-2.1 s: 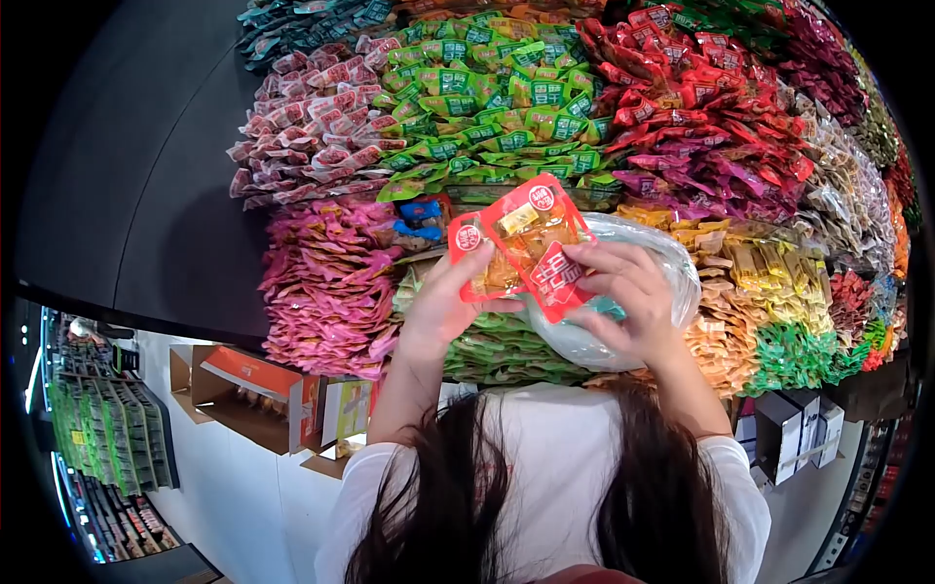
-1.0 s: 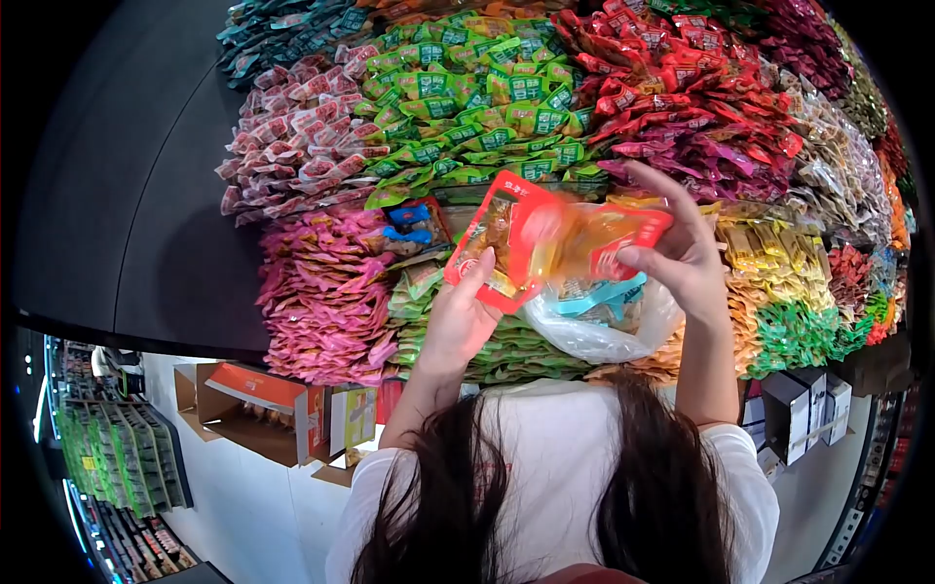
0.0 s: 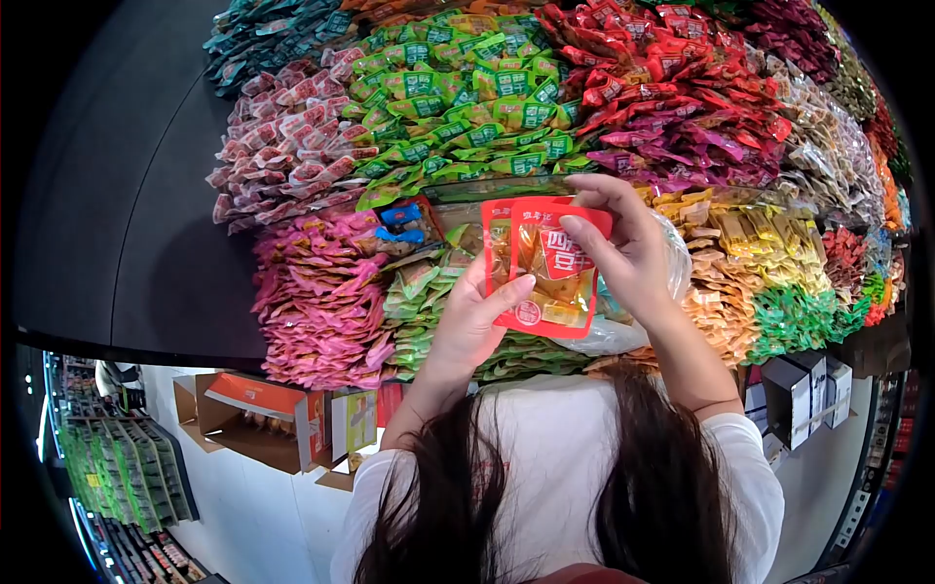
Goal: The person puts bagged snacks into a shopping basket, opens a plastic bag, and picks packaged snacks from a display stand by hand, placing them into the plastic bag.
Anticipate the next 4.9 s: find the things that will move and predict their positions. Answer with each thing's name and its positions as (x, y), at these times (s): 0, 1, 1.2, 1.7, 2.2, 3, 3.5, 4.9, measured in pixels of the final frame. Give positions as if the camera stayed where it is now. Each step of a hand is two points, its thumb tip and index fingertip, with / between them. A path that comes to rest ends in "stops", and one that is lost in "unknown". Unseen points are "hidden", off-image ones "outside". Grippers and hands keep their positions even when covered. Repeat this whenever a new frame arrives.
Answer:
bunch of red dried tofu packets: (500, 248) (523, 258) (564, 256) (635, 248) (588, 251) (569, 238) (569, 239) (531, 254)
red dried tofu packet: (555, 267) (641, 246) (661, 267) (683, 259) (603, 251) (573, 238) (571, 240) hidden
red dried tofu packet: hidden hidden hidden hidden hidden hidden outside (588, 250)
left hand: (527, 279)/(526, 234) (519, 267)/(518, 234) (561, 265)/(563, 235) (645, 259)/(643, 226) (589, 288)/(595, 233) (564, 235)/(600, 230) (563, 238)/(598, 236) (589, 276)/(591, 242)
right hand: (571, 221)/(576, 179) (663, 252)/(659, 230) (683, 268)/(674, 243) (701, 255)/(689, 230) (622, 249)/(625, 221) outside outside (665, 304)/(638, 272)

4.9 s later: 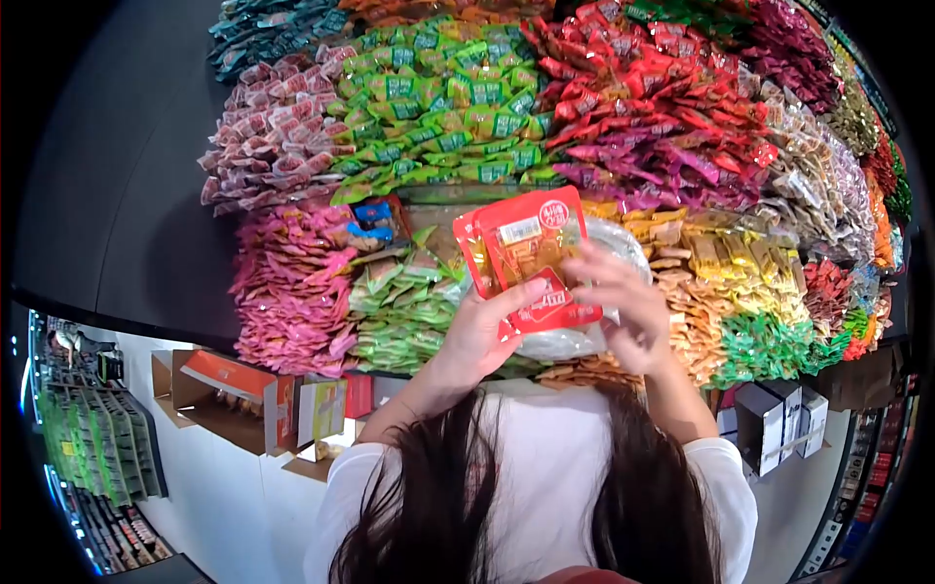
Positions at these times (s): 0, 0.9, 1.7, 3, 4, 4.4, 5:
bunch of red dried tofu packets: (479, 260) (518, 272) (507, 271) (532, 277) (553, 268) (528, 252) (504, 263)
red dried tofu packet: (536, 260) (629, 259) (570, 272) (549, 274) (558, 268) (528, 252) (505, 263)
left hand: (534, 286)/(542, 253) (529, 285)/(546, 260) (537, 289)/(546, 258) (555, 289)/(552, 257) (475, 308)/(476, 237) (458, 268)/(480, 194) (471, 263)/(484, 217)
right hand: (610, 320)/(581, 286) (675, 236)/(679, 223) (581, 280)/(581, 245) (573, 279)/(574, 247) (587, 263)/(576, 234) (553, 230)/(540, 206) (515, 293)/(491, 238)

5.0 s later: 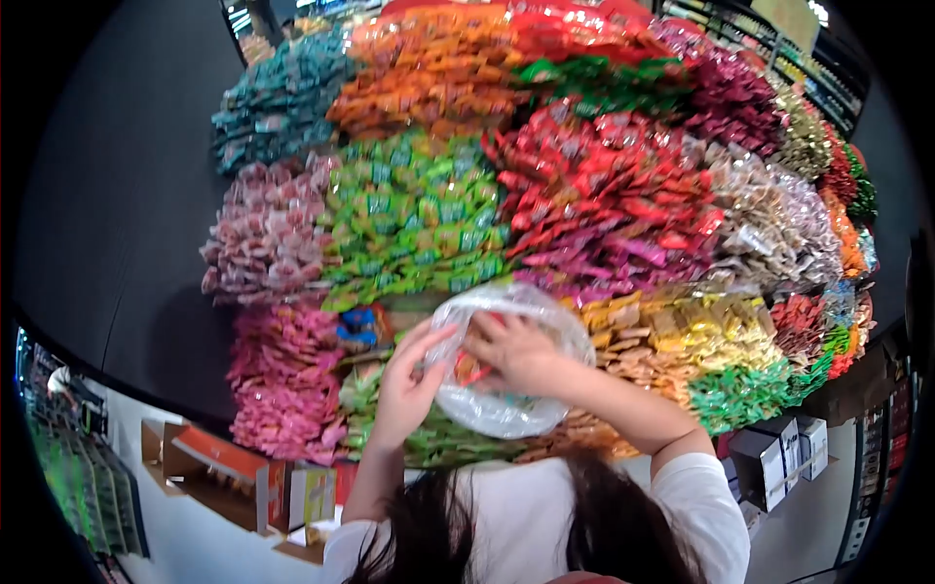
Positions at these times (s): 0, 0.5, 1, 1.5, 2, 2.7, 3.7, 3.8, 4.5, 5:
bunch of green dried tofu packets: hidden hidden hidden (644, 74) (639, 65) (533, 246) (513, 362) (521, 354) (538, 367) (506, 361)
left hand: (443, 366)/(451, 328) (390, 360)/(391, 326) (411, 363)/(404, 336) (423, 368)/(407, 342) (435, 371)/(414, 345) (421, 272)/(458, 238) (499, 377)/(493, 333) (492, 370)/(488, 329) (492, 369)/(514, 347) (508, 376)/(503, 338)
right hand: (486, 388)/(462, 341) (587, 165)/(583, 155) (635, 80)/(637, 70) (641, 84)/(641, 80) (653, 61)/(651, 58) (565, 209)/(571, 197) (531, 358)/(534, 339) (562, 344)/(560, 326) (593, 356)/(579, 346) (531, 370)/(524, 351)

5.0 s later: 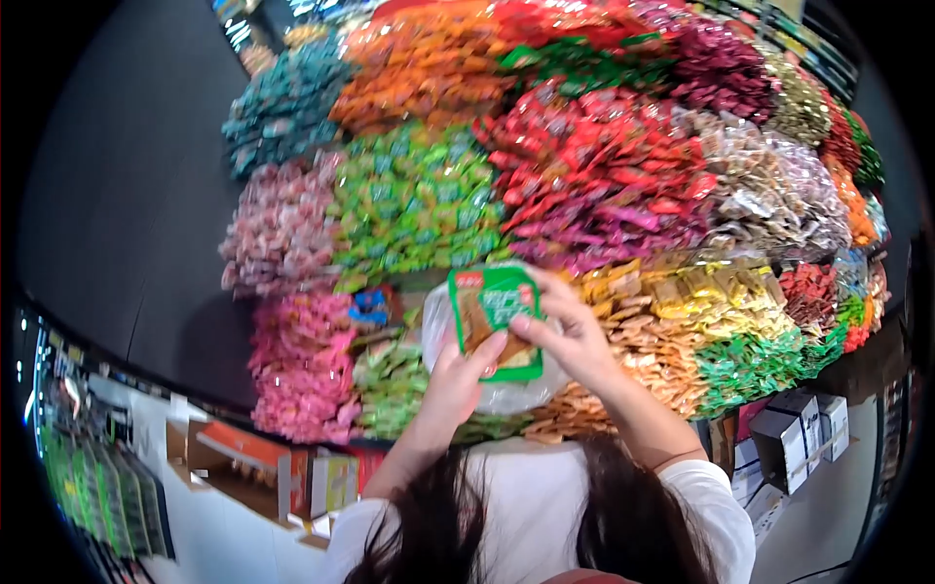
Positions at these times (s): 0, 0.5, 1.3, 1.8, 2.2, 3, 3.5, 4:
bunch of green dried tofu packets: (497, 321) (495, 303) (491, 303) (487, 303) (476, 305) (452, 349) (472, 369) (447, 373)
green dried tofu packet: hidden hidden (643, 44) (651, 52) (559, 198) (514, 312) (521, 384) (487, 394)
left hand: (500, 336)/(496, 302) (490, 299)/(505, 284) (486, 302)/(492, 291) (480, 302)/(491, 289) (460, 304)/(480, 284) (447, 343)/(476, 321) (462, 364)/(492, 343) (478, 397)/(490, 366)
right hand: (517, 326)/(513, 310) (603, 134)/(601, 130) (654, 46)/(656, 41) (675, 37)/(676, 39) (594, 196)/(604, 144) (530, 327)/(543, 287) (540, 367)/(556, 299) (524, 356)/(529, 319)

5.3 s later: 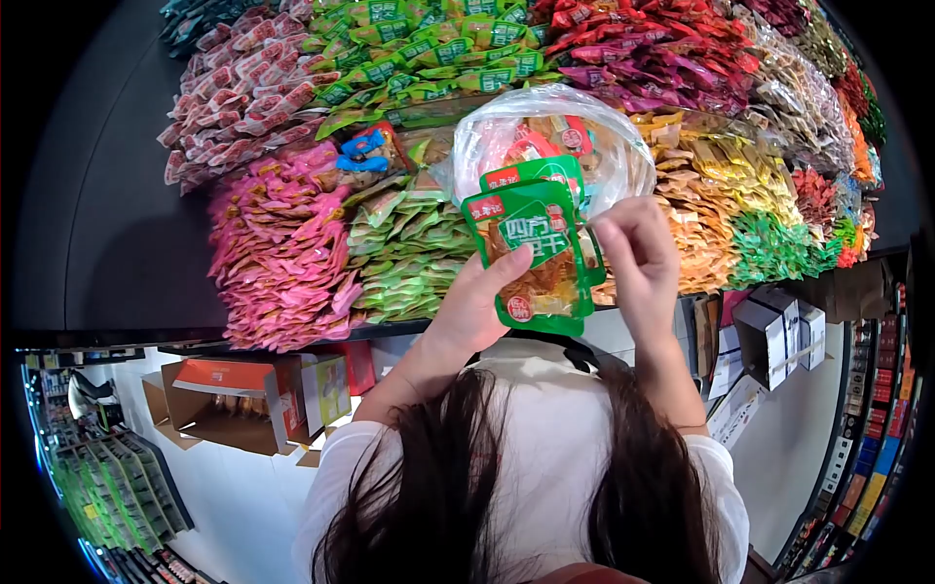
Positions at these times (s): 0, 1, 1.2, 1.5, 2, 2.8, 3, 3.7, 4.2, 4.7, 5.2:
bunch of green dried tofu packets: (532, 248) (561, 189) (579, 159) (576, 131) (547, 142) (544, 143) (544, 145) (542, 148) (540, 151) (542, 145) (546, 161)
green dried tofu packet: (529, 254) (556, 190) (543, 174) (527, 132) hidden hidden hidden hidden hidden hidden hidden
small green snack packet: hidden hidden hidden hidden outside outside outside outside outside outside (568, 141)
left hand: (525, 248)/(546, 216) (554, 176)/(564, 148) (547, 158)/(552, 140) (565, 134)/(568, 120) (543, 140)/(544, 131) (539, 144)/(538, 136) (538, 145)/(536, 136) unknown
right hand: (593, 227)/(599, 225) (665, 164)/(670, 121) (652, 155)/(652, 103) (611, 140)/(629, 63) outside outside outside outside outside unknown

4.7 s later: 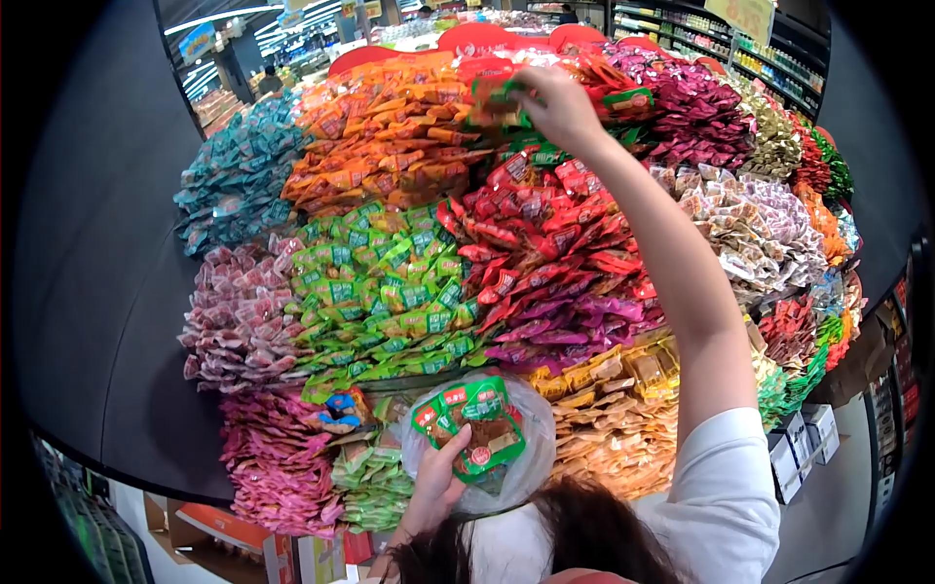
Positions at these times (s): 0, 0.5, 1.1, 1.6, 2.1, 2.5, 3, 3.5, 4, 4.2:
bunch of green dried tofu packets: (470, 425) (464, 450) (452, 494) (459, 504) (443, 507) (463, 506) (458, 488) (424, 479) (446, 476) (444, 472)
green dried tofu packet: hidden hidden hidden hidden (449, 509) (447, 505) (429, 499) (421, 479) hidden hidden
small green snack packet: (498, 99) (486, 428) (466, 478) (484, 483) (561, 423) (505, 486) (510, 459) (541, 423) (477, 467) (475, 470)
left hand: (469, 429)/(469, 404) (453, 448)/(469, 425) (461, 499)/(459, 467) (442, 517)/(445, 484) (423, 497)/(444, 471) (436, 500)/(437, 471) (405, 492)/(432, 465) (394, 478)/(416, 452) (407, 468)/(428, 447) (402, 469)/(417, 443)
right hand: (515, 94)/(517, 82) (488, 427)/(478, 412) (473, 495)/(480, 444) (488, 515)/(494, 461) (559, 459)/(563, 421) (507, 517)/(506, 464) (505, 492)/(511, 443) (532, 454)/(537, 410) (467, 487)/(475, 432) (463, 487)/(469, 429)

